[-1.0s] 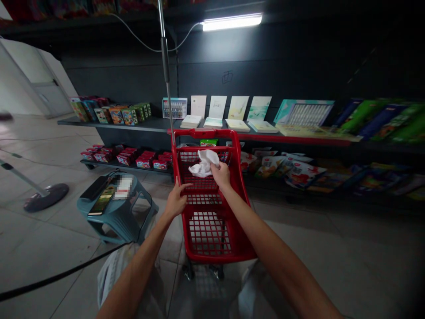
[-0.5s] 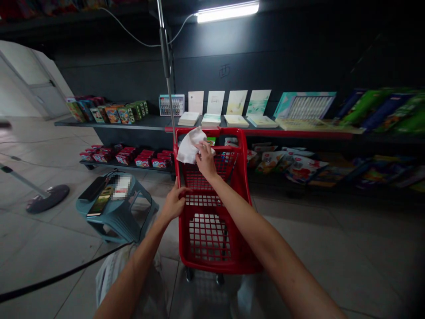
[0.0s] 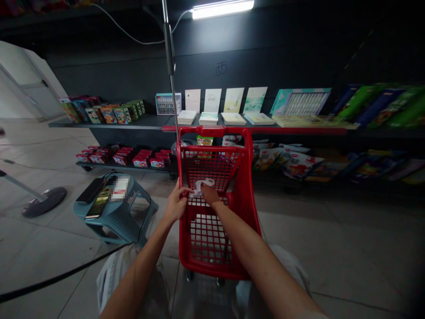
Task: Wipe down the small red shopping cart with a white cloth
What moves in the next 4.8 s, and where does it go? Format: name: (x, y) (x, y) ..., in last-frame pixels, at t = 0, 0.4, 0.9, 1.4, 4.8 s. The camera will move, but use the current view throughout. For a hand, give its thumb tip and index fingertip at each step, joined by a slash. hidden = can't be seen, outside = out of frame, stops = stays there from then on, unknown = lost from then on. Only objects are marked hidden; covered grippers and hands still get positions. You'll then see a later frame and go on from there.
left hand: (184, 200)/(194, 193) (187, 200)/(197, 194) (188, 202)/(198, 194) (188, 201)/(198, 196) (197, 186)/(203, 180)
right hand: (203, 192)/(197, 184) (213, 182)/(223, 176) (199, 195)/(203, 187) (213, 183)/(211, 178) unknown

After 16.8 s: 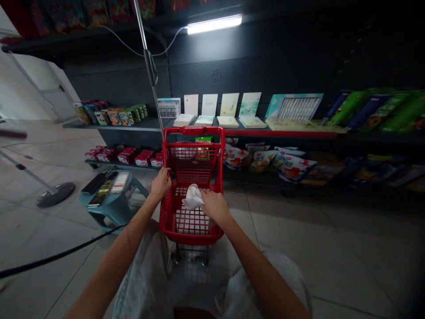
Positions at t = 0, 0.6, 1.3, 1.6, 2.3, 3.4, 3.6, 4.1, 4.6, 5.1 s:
small red shopping cart: (193, 188) (207, 188) (219, 186) (217, 186) (216, 186) (220, 186) stops
white cloth: (193, 198) (208, 194) (218, 190) (236, 192) (234, 190) (240, 178) stops
black cable: (60, 255) (60, 255) (60, 255) (60, 255) (60, 255) (60, 255) (60, 255) (74, 250) (85, 245) (110, 223)
left hand: (170, 177)/(172, 170) (183, 177)/(185, 169) (194, 172)/(198, 164) (193, 171)/(196, 164) (195, 178)/(195, 168) (197, 174)/(198, 168) (191, 176)/(190, 168) unknown
right hand: (203, 203)/(203, 197) (218, 201)/(218, 196) (229, 196)/(225, 188) (245, 189)/(236, 186) (236, 196)/(235, 187) (245, 183)/(241, 174) stops

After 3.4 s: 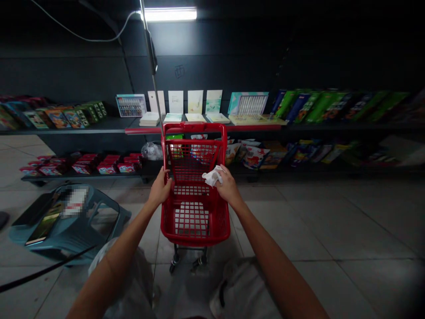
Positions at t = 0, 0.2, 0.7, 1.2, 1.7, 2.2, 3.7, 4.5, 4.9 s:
white cloth: (213, 176) (215, 176) (214, 177) (215, 176) (214, 176) (214, 174) (214, 174) (216, 153) (212, 170)
black cable: (53, 268) (53, 268) (35, 291) (16, 314) (48, 280) stops
right hand: (218, 180)/(213, 172) (220, 180)/(215, 172) (220, 179)/(216, 172) (219, 180)/(215, 172) (220, 180)/(215, 172) (218, 178)/(213, 171) (219, 178)/(214, 170) (218, 157)/(216, 150) (216, 174)/(212, 167)

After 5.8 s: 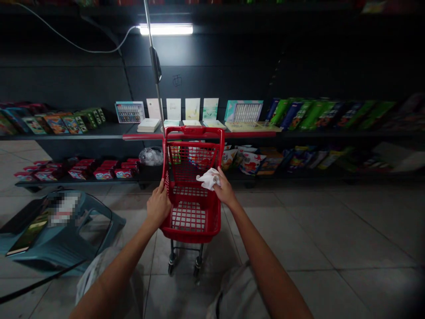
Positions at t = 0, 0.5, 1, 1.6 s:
small red shopping cart: (192, 186) (190, 181) (184, 177) (178, 179)
white cloth: (209, 179) (205, 185) (199, 191) (195, 198)
left hand: (166, 194)/(170, 183) (163, 191)/(162, 175) (161, 185)/(157, 174) (157, 187)/(153, 177)
right hand: (212, 182)/(210, 174) (210, 188)/(206, 179) (204, 195)/(198, 188) (199, 201)/(194, 198)

